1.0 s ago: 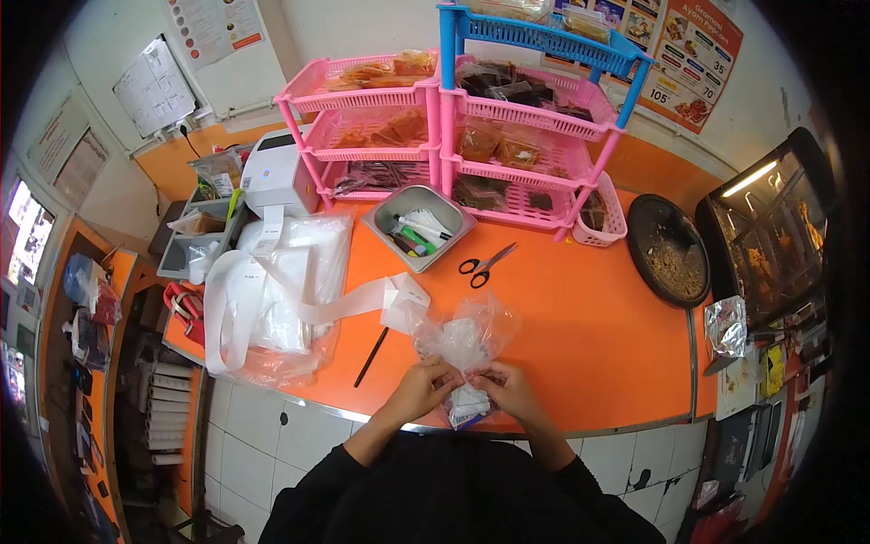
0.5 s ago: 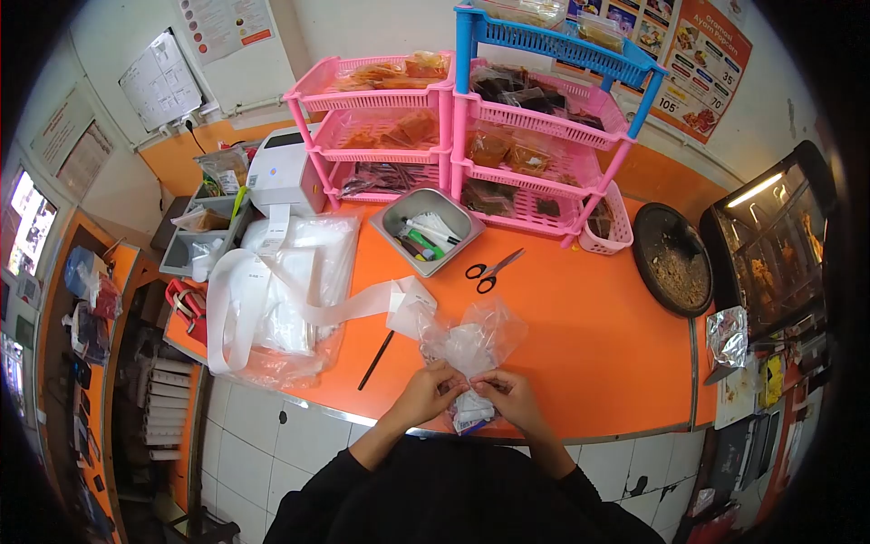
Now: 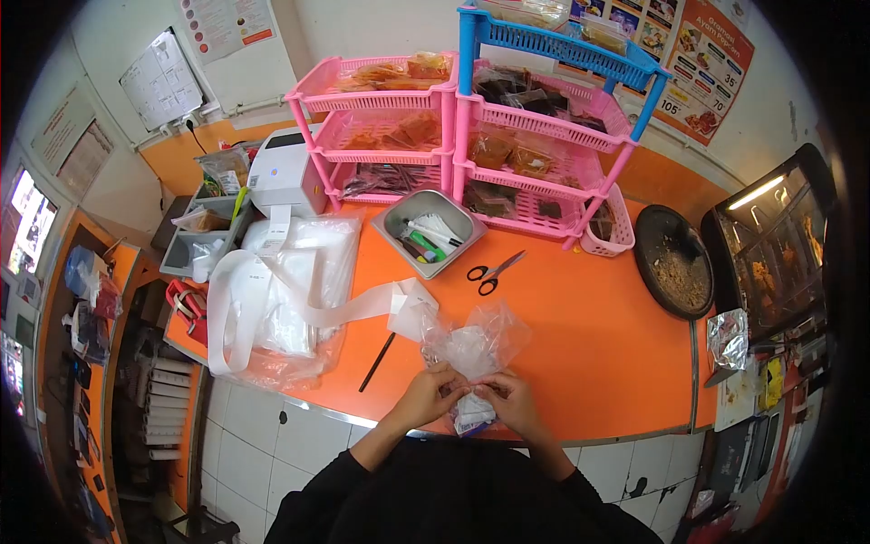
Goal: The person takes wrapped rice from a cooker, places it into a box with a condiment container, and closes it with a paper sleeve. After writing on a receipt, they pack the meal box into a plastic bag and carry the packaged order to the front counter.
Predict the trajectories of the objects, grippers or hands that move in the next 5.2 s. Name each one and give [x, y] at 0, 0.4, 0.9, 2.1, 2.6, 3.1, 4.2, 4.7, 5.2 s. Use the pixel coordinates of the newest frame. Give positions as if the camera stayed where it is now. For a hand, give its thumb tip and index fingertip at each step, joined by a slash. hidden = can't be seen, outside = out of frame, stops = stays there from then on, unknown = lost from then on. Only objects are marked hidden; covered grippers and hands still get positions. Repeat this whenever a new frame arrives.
clear plastic bag with meal box: [472, 377] [472, 377] [478, 376] [471, 383] [471, 383] [471, 383] [482, 381] [463, 373] [210, 422]
long white label backing strip: [334, 316] [334, 316] [334, 316] [327, 280] [340, 289] [345, 291] [316, 278] stops
white printed receipt label: [412, 313] [412, 313] [412, 313] [409, 331] [415, 341] [422, 355] [474, 371] [338, 410] [189, 427]
left hand: [468, 393]/[466, 386] [467, 392]/[465, 386] [467, 393]/[468, 382] [409, 328]/[413, 310] [415, 308]/[417, 320] [419, 318]/[423, 324] [471, 443]/[472, 406] [392, 473]/[399, 457] [190, 524]/[188, 518]
right hand: [479, 388]/[475, 382] [478, 390]/[475, 384] [482, 386]/[490, 369] [427, 319]/[436, 295] [431, 330]/[435, 318] [440, 338]/[440, 335] [494, 404]/[511, 385] [450, 376]/[471, 341] [174, 415]/[184, 386]

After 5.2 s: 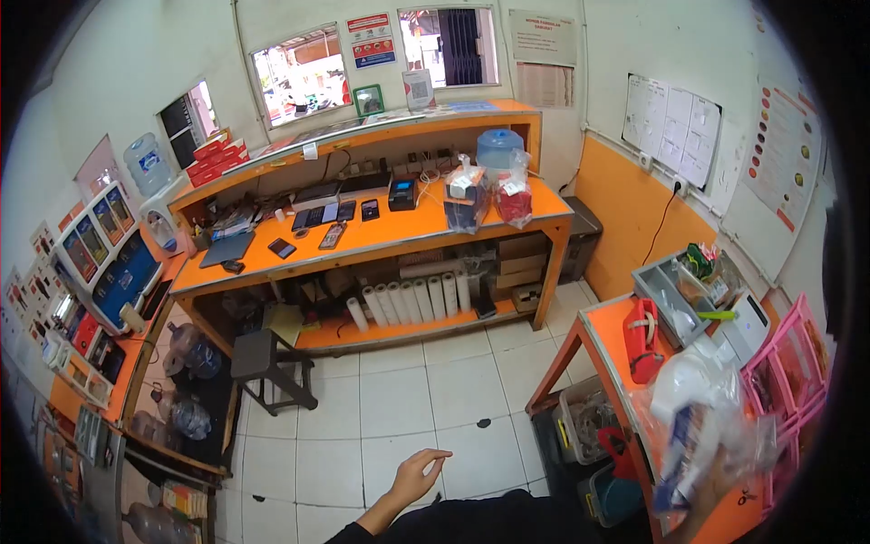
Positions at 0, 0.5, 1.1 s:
clear plastic bag with meal box: [700, 456] [460, 261] [425, 225]
white printed receipt label: [704, 449] [453, 258] [420, 224]
left hand: [446, 462]/[453, 456] [348, 350]/[351, 347] [284, 254]/[286, 253]
right hand: [726, 437]/[747, 430] [461, 246]/[475, 236] [423, 219]/[436, 214]

